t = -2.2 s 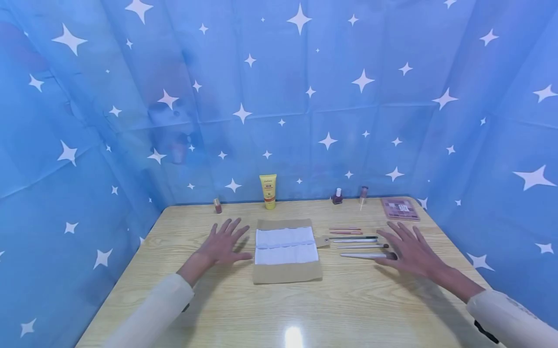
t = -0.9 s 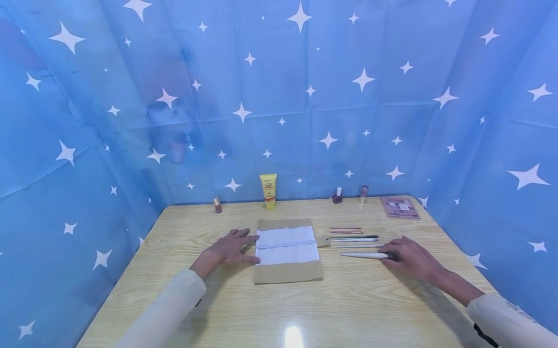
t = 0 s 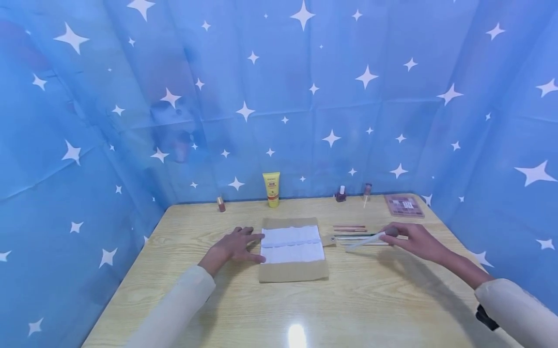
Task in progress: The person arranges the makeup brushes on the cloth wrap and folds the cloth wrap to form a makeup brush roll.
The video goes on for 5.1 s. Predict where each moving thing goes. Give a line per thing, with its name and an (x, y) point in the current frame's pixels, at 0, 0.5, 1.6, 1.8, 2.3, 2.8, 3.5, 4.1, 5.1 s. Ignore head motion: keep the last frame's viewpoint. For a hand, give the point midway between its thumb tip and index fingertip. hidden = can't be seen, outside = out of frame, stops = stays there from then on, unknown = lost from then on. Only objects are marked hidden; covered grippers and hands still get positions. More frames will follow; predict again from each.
large white powder brush: (369, 241) (359, 222) (298, 212) (290, 214) (280, 216) (273, 219) (269, 226) (269, 239) (268, 247)
right hand: (390, 238) (369, 219) (305, 206) (297, 206) (287, 205) (280, 206) (278, 215) (278, 231) (280, 241)

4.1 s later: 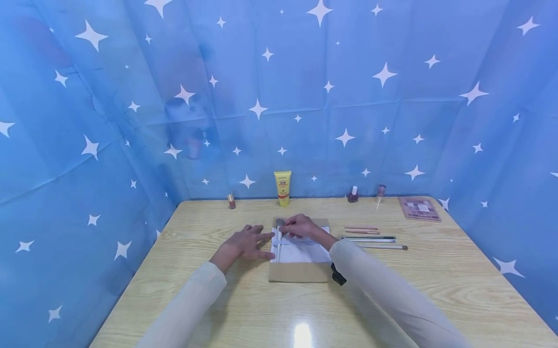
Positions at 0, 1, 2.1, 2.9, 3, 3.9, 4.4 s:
right hand: (288, 231) (290, 241) (331, 234) (373, 227) (378, 228) (402, 243) (405, 249)

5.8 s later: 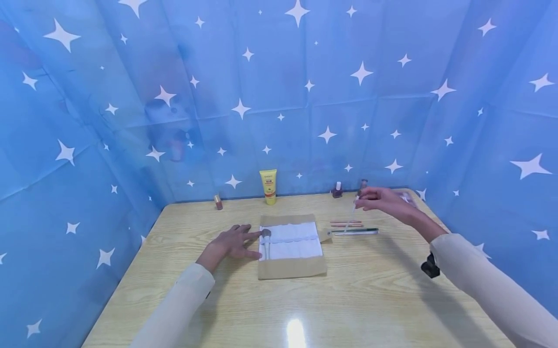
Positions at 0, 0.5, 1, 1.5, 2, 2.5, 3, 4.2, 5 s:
slim white brush with brown bristles: (352, 212) (324, 204) (302, 203) (284, 211) (277, 215) (278, 218) (277, 227) (279, 242) (277, 244)
right hand: (365, 200) (332, 189) (310, 186) (292, 193) (285, 197) (285, 202) (284, 211) (286, 232) (293, 233)

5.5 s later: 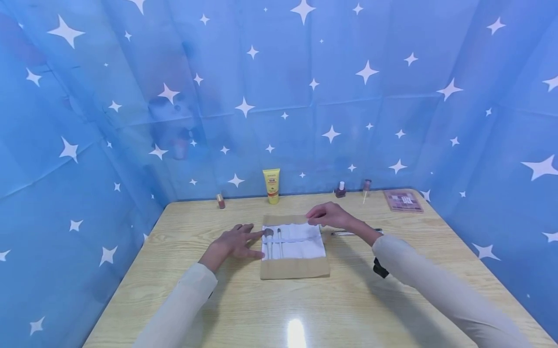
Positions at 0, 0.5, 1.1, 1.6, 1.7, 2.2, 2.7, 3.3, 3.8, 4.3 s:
slim white brush with pale tip: (348, 234) (348, 234) (348, 234) (348, 234) (348, 234) (366, 235) (367, 233) (367, 237) (363, 230) (347, 217)
right hand: (316, 220) (344, 213) (370, 217) (380, 226) (382, 227) (386, 232) (386, 239) (387, 233) (377, 214) (360, 203)

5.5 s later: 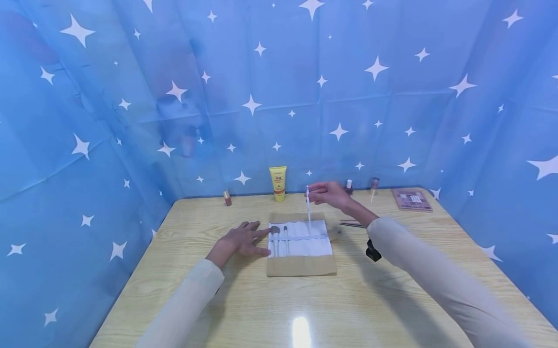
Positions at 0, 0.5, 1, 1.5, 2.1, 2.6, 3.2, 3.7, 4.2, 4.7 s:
slim white brush with pale tip: (309, 208) (299, 212) (297, 217) (298, 224) (297, 231) (299, 240) stops
right hand: (315, 192) (306, 196) (303, 201) (304, 208) (304, 218) (305, 229) (307, 234) (311, 235) (321, 237) (341, 226)

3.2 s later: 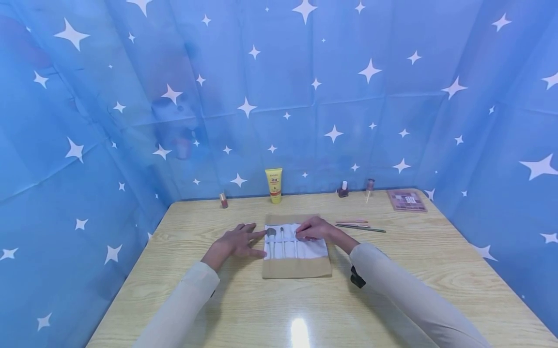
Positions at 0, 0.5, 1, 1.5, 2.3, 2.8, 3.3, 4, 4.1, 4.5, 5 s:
thin dark green brush: (362, 228) (362, 228) (362, 228) (362, 228) (362, 228) (362, 228) (362, 228) (363, 231) (362, 231) (364, 227) (365, 217)
right hand: (303, 235) (306, 237) (316, 238) (336, 227) (369, 216) (385, 219) (385, 230) (389, 231) (390, 229) (388, 218) (383, 202)

